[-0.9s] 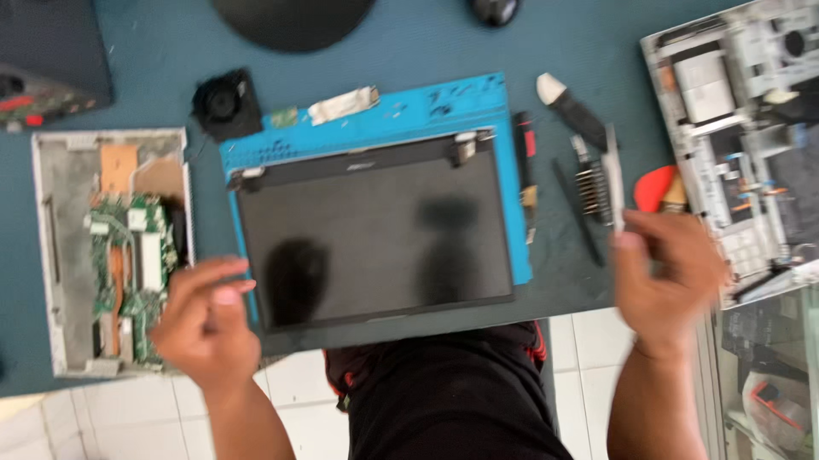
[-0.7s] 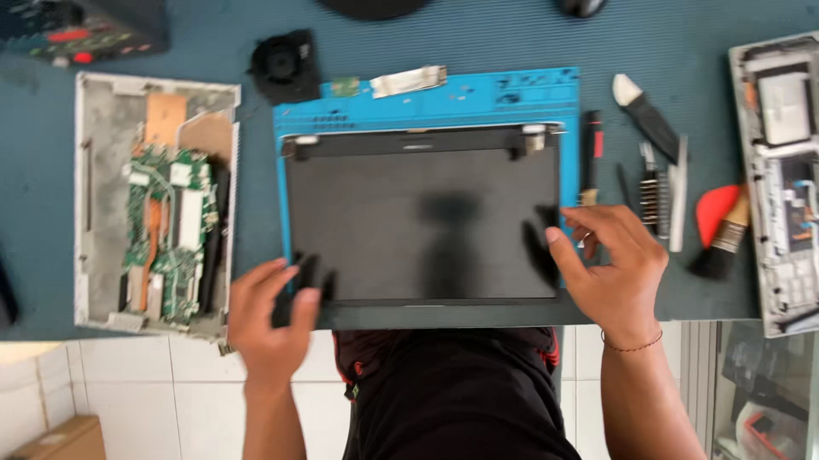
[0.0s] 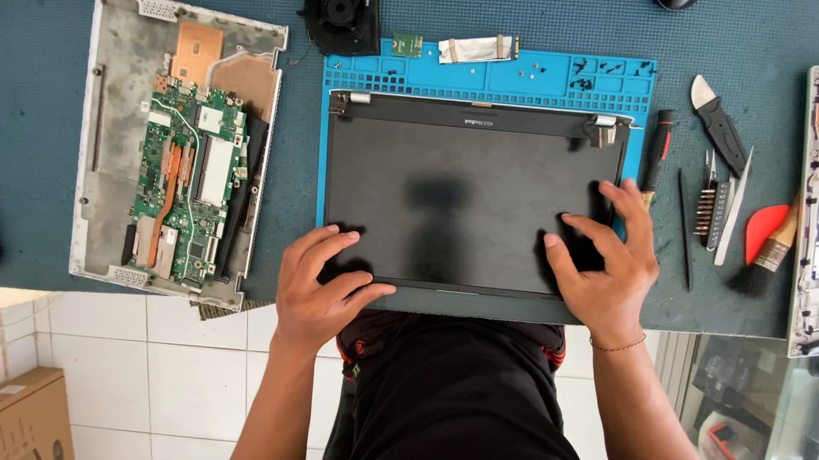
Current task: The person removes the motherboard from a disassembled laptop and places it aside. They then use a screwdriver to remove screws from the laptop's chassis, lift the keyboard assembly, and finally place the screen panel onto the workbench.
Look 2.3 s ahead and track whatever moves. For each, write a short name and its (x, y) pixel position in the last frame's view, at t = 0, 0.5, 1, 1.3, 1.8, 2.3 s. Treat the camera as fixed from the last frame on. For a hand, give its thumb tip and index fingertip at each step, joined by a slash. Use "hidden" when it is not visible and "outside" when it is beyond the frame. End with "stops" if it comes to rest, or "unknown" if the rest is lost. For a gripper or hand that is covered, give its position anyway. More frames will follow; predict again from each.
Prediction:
left hand: (397, 281)/(370, 277) (394, 282)/(361, 284) (400, 285)/(360, 240) (411, 290)/(355, 205) stops
right hand: (554, 226)/(568, 218) (545, 227)/(574, 197) stops

